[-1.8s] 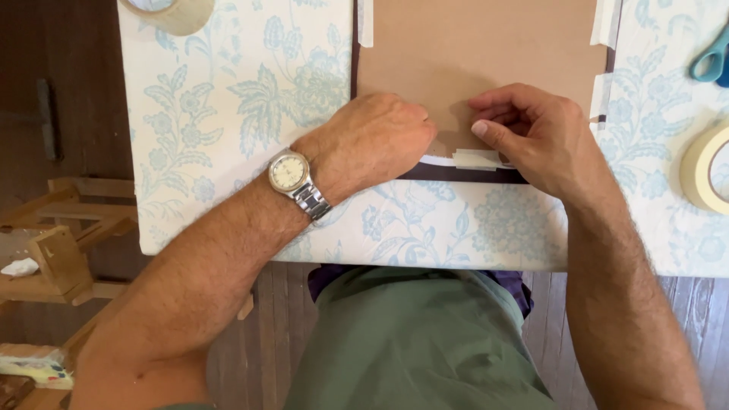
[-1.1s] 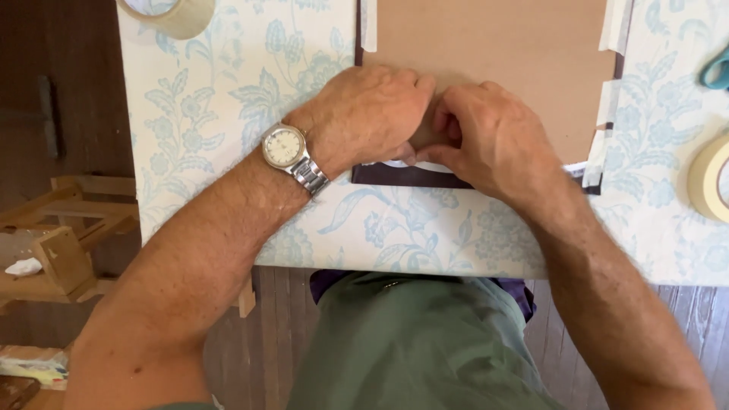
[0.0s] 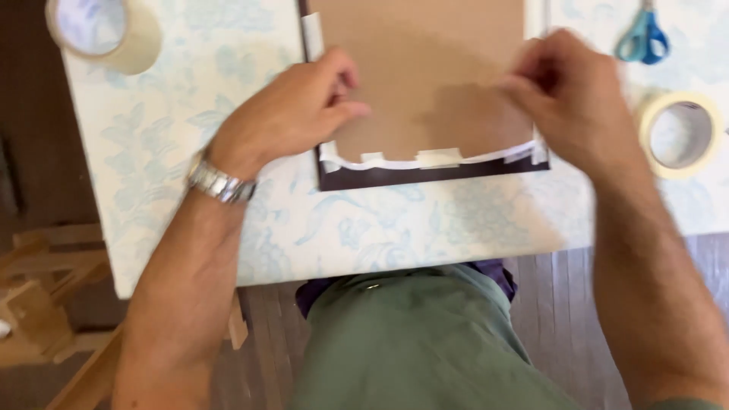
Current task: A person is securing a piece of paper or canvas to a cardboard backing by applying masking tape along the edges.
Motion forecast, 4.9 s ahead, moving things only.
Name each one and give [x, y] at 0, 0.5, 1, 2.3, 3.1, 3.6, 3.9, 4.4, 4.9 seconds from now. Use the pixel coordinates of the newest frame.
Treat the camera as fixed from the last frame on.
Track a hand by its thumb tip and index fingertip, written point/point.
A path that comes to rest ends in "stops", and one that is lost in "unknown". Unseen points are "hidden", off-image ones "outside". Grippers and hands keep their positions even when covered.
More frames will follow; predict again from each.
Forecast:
cream masking tape roll: [680, 134] [654, 141] [529, 192] [669, 172] [648, 168] stops
strip of masking tape: hidden hidden hidden [308, 184] [383, 204] [380, 167] stops
left hand: [366, 108]/[353, 97] [400, 165]/[397, 148] [480, 176]/[482, 121] [328, 181]/[260, 129] [369, 206]/[363, 215] [358, 162]/[356, 169] [365, 169]/[350, 177] [361, 166]/[353, 175] [351, 159]/[351, 173]
right hand: [501, 82]/[519, 77] [617, 183]/[637, 164] [521, 241]/[513, 227] [598, 198]/[636, 140] [405, 205]/[389, 183] [409, 164]/[401, 127] [399, 169]/[404, 151] [397, 164]/[408, 158] [400, 159]/[412, 156]

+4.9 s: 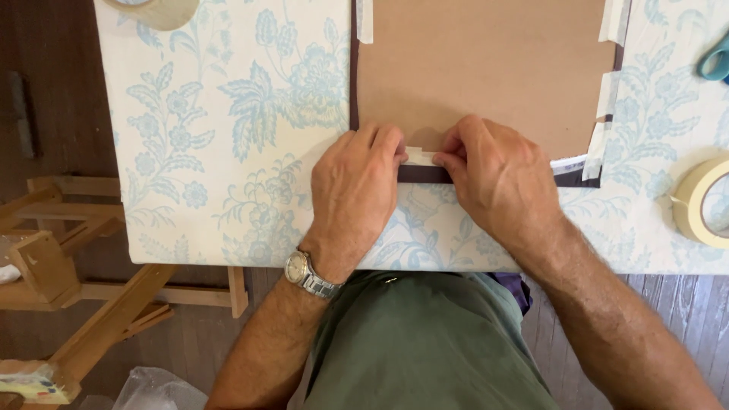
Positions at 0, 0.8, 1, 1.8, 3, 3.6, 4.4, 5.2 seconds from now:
cream masking tape roll: [710, 200] [710, 200] [710, 200] [710, 200] [710, 200] [618, 212] [631, 341] outside
strip of masking tape: [420, 159] [412, 155] [398, 153] [422, 151] [439, 155] stops
strip of masking tape: hidden hidden hidden hidden hidden hidden [413, 113] [527, 226]
left hand: [392, 146]/[391, 161] [370, 140]/[399, 131] [376, 132]/[391, 126] [391, 154]/[386, 110] [378, 145]/[379, 134] [602, 259]/[596, 192] [388, 123]/[378, 132] [528, 215]/[529, 217]
right hand: [444, 152]/[459, 151] [431, 164]/[459, 145] [401, 166]/[423, 141] [432, 150]/[448, 129] [656, 179]/[684, 159] [593, 264]/[605, 244] [543, 380]/[557, 377] [531, 239]/[527, 231]

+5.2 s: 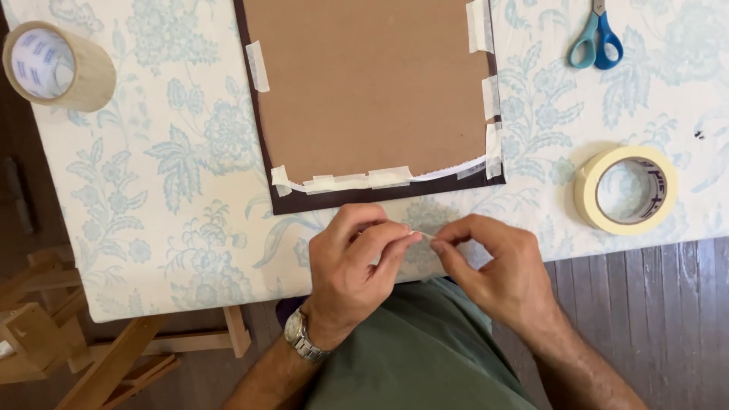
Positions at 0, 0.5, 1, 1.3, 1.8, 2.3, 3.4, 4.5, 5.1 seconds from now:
strip of masking tape: [424, 236] [421, 230] [434, 228] [443, 190] [443, 173] stops
left hand: [414, 227]/[411, 229] [399, 214]/[397, 208] [421, 222]/[409, 229] [425, 188]/[407, 205] [433, 174]/[413, 188] [429, 170]/[412, 180] [415, 129]/[388, 135] [406, 183]/[392, 172] [411, 183]/[394, 174]
right hand: [439, 246]/[435, 238] [437, 244]/[440, 243] [450, 228]/[462, 227] [456, 192]/[480, 184] [451, 169]/[483, 170] [448, 165]/[490, 165] [436, 168]/[457, 150] [458, 154]/[487, 152] [466, 158]/[486, 150]

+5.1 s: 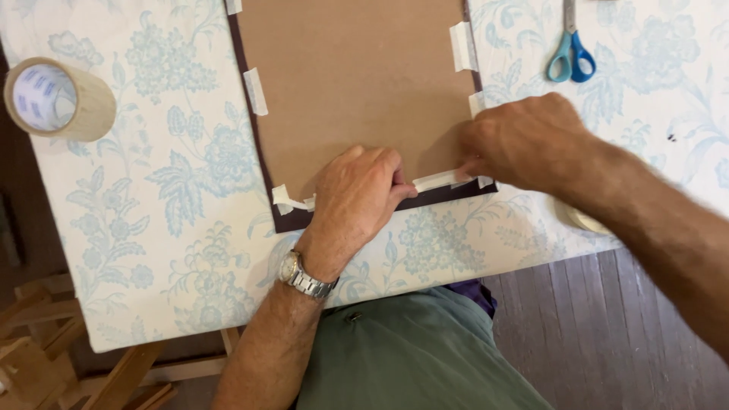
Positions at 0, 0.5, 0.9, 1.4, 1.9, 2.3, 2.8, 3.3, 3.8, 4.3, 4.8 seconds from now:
cream masking tape roll: [592, 214] [592, 214] [592, 214] [592, 214] [592, 214] [592, 214] [611, 189] [370, 206] [402, 253] [440, 281] [598, 187]
strip of masking tape: [439, 180] [421, 183] [442, 183] stops
strip of masking tape: hidden hidden hidden hidden hidden hidden hidden hidden [372, 289] [343, 259] hidden
left hand: [411, 194]/[395, 187] [402, 163]/[380, 170] [398, 162]/[385, 174] [357, 42]/[355, 50] outside outside [250, 31]/[254, 1] [362, 228]/[345, 174] [359, 304]/[348, 302] [307, 246]/[306, 244] outside
right hand: [462, 169]/[480, 160] [412, 195]/[441, 172] [441, 185]/[482, 172] [481, 265]/[428, 254] [470, 262]/[441, 266] [459, 267]/[437, 271] [583, 226]/[589, 205] [401, 244]/[399, 226] [395, 286]/[379, 241] [395, 344]/[444, 366] [548, 242]/[568, 204]

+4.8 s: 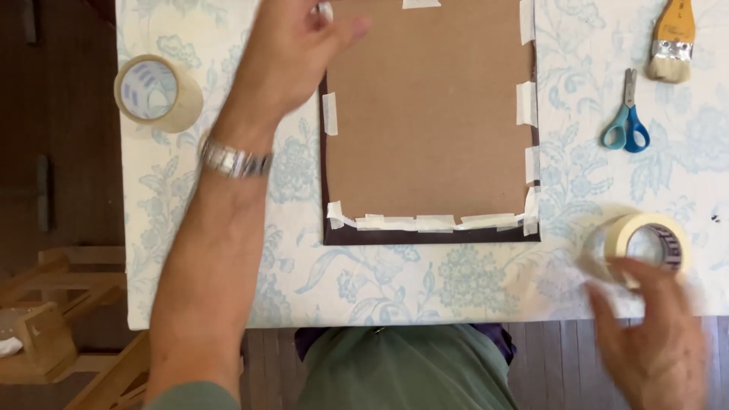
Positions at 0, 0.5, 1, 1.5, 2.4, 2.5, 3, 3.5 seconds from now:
brown cardboard backing with dark canvas edges: [428, 114] [437, 119] [401, 117] [392, 125] stops
strip of masking tape: hidden hidden hidden [330, 152] [441, 287] [441, 280] [454, 230] [449, 228]
left hand: [368, 22]/outside [351, 11]/outside [261, 77]/[229, 25] [343, 198]/[349, 170] [426, 283]/[424, 237] [431, 276]/[429, 264] [441, 235]/[418, 230] [441, 231]/[418, 232]
right hand: [587, 294]/[610, 261] [502, 287]/[474, 249] [541, 205]/[555, 179] [500, 198]/[500, 164] [462, 294]/[456, 286] [467, 289]/[458, 285] [469, 234]/[469, 219] [463, 228]/[469, 223]

